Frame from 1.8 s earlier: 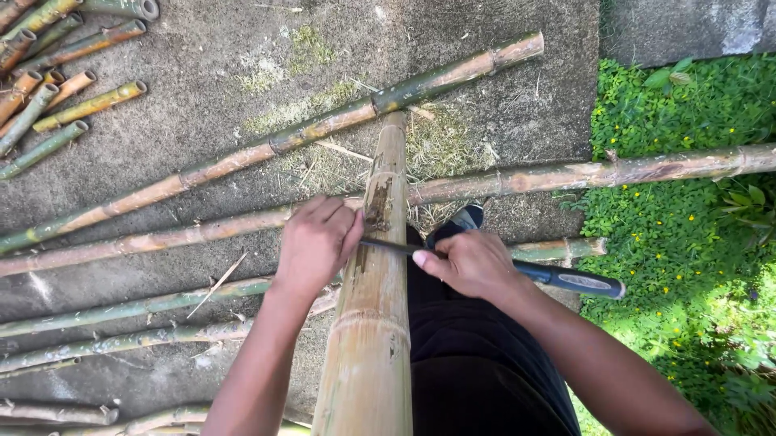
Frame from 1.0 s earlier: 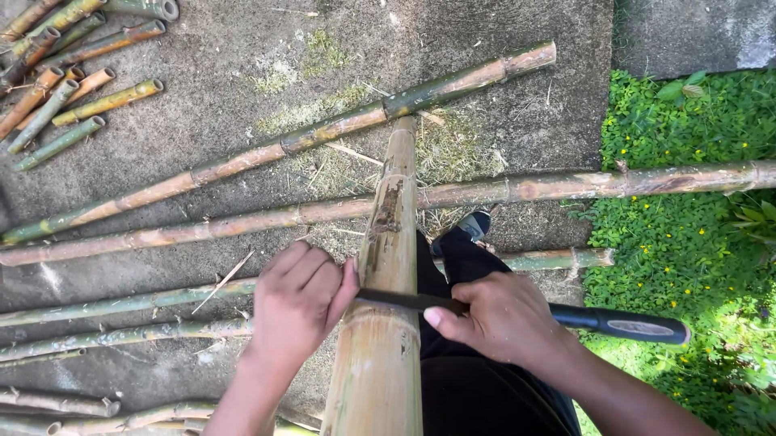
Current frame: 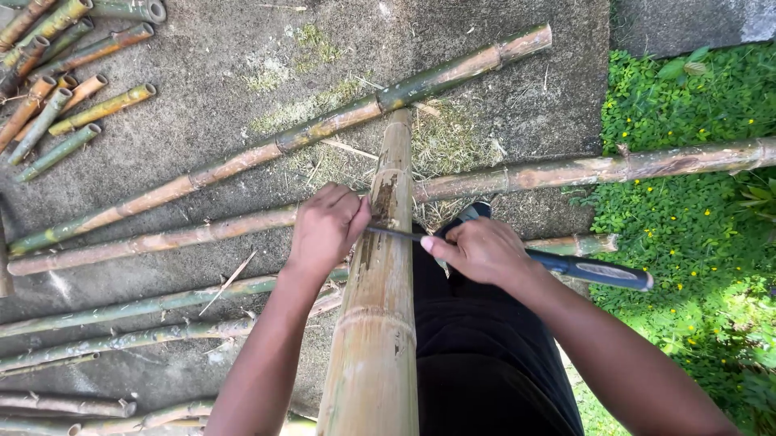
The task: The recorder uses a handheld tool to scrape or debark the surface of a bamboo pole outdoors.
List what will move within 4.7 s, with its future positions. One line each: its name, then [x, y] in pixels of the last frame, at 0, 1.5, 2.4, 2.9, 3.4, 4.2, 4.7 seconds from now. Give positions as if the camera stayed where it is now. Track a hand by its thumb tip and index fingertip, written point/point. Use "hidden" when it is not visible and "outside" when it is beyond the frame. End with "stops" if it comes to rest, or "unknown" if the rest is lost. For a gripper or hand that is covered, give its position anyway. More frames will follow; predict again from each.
machete with dark blue handle: [479, 249] [481, 283] [461, 196] [459, 200] [452, 218] [426, 230] [410, 311]
thick pale scraped bamboo pole: [378, 297] [378, 297] [378, 297] [378, 297] [378, 297] [324, 346] [291, 383]
left hand: [367, 201]/[354, 216] [383, 225]/[364, 239] [383, 157]/[369, 162] [371, 166]/[359, 170] [382, 185]/[381, 175] outside outside
right hand: [425, 245]/[461, 261] [435, 278]/[459, 288] [413, 186]/[442, 204] [426, 185]/[446, 207] [421, 206]/[441, 227] [430, 234]/[456, 259] [392, 322]/[419, 314]

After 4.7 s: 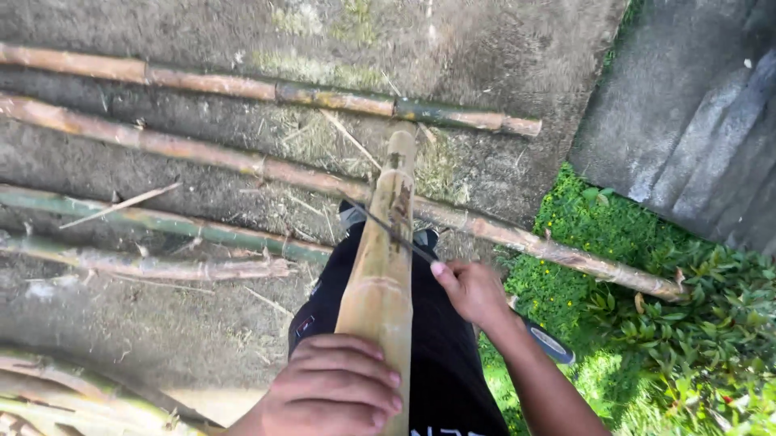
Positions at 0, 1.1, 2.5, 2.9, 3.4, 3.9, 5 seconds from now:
machete with dark blue handle: [443, 266] [424, 287] [384, 291] [398, 307] [375, 319] [379, 297] [349, 284]
thick pale scraped bamboo pole: [380, 279] [364, 263] [319, 226] [323, 231] [335, 239] [360, 241] [335, 254]
left hand: [366, 435]/[374, 417] [221, 415]/[349, 384] [165, 302]/[249, 296] [185, 311]/[260, 299] [197, 365]/[252, 345] [221, 370]/[245, 369] [428, 263]/[437, 238]
right hand: [434, 269]/[440, 275] [420, 288]/[428, 312] [380, 280]/[373, 297] [395, 292]/[386, 312] [380, 303]/[367, 317] [383, 305]/[347, 316] [349, 290]/[331, 296]

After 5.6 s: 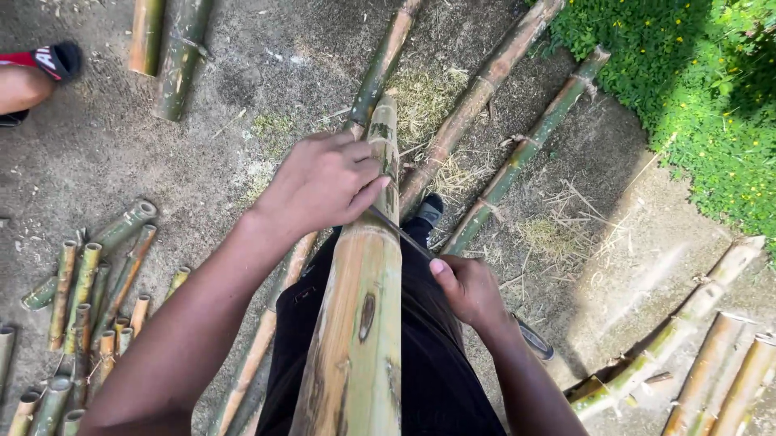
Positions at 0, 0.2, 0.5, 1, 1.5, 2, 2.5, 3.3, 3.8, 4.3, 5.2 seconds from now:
machete with dark blue handle: [436, 263] [434, 273] [429, 254] [416, 220] [442, 200] [495, 303] [517, 293] [488, 249] [458, 283] [444, 254] [452, 259]
thick pale scraped bamboo pole: [366, 260] [366, 260] [366, 260] [366, 260] [366, 260] [341, 260] [378, 280] [405, 300] stops
left hand: [383, 181]/[359, 183] [390, 198]/[364, 202] [392, 192]/[374, 189] [388, 169]/[367, 168] [336, 154]/[330, 152] [347, 184]/[375, 200] [356, 222]/[396, 226] [367, 248]/[385, 249] [390, 255]/[367, 269] [379, 218]/[365, 241] [368, 225]/[355, 240]
right hand: [433, 259]/[442, 275] [432, 272]/[444, 289] [425, 251]/[438, 268] [411, 214]/[426, 237] [431, 189]/[445, 222] [487, 293]/[489, 323] [503, 288]/[517, 319] [490, 248]/[504, 277] [436, 289]/[461, 288] [422, 256]/[441, 264] [422, 258]/[466, 272]

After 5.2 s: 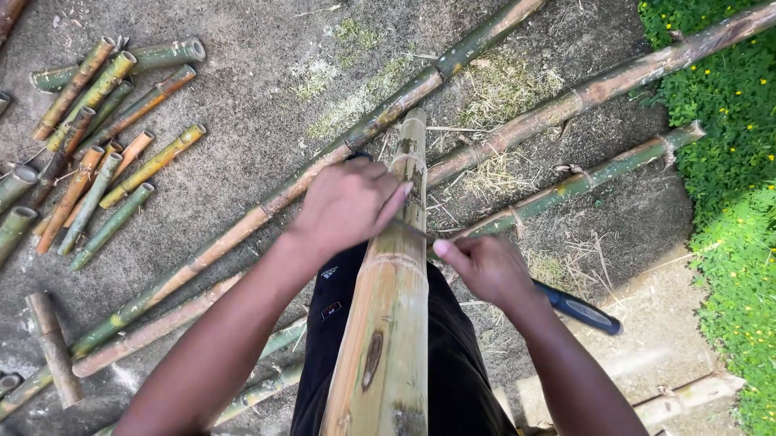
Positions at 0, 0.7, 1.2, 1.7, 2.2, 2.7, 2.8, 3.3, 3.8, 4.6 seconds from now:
machete with dark blue handle: [467, 259] [451, 225] [450, 201] [460, 258] [454, 220] [452, 197] [449, 192] [455, 248] [436, 247] [444, 247]
left hand: [405, 188]/[384, 195] [399, 165]/[383, 173] [397, 150]/[384, 156] [383, 199]/[363, 208] [389, 168]/[376, 174] [399, 146]/[387, 147] [399, 144]/[386, 143] [397, 211]/[385, 209] [403, 215]/[391, 208] [389, 208]/[391, 193]
right hand: [436, 243]/[468, 274] [426, 213]/[454, 241] [425, 188]/[454, 218] [425, 249]/[471, 277] [425, 210]/[462, 239] [424, 185]/[454, 213] [423, 179]/[454, 206] [437, 236]/[468, 264] [430, 240]/[440, 260] [420, 238]/[433, 253]

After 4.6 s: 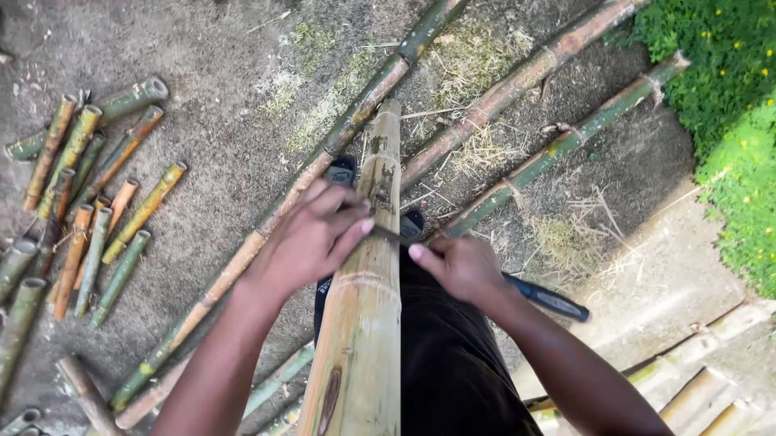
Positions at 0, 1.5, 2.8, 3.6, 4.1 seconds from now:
machete with dark blue handle: [436, 254] [414, 250] [409, 252] [410, 194] [418, 214]
left hand: [369, 229]/[369, 212] [355, 228]/[358, 204] [363, 233]/[357, 203] [363, 164]/[359, 151] [374, 181]/[360, 167]
right hand: [412, 248]/[430, 259] [395, 245]/[408, 258] [395, 247]/[407, 264] [389, 183]/[405, 207] [398, 203]/[409, 220]

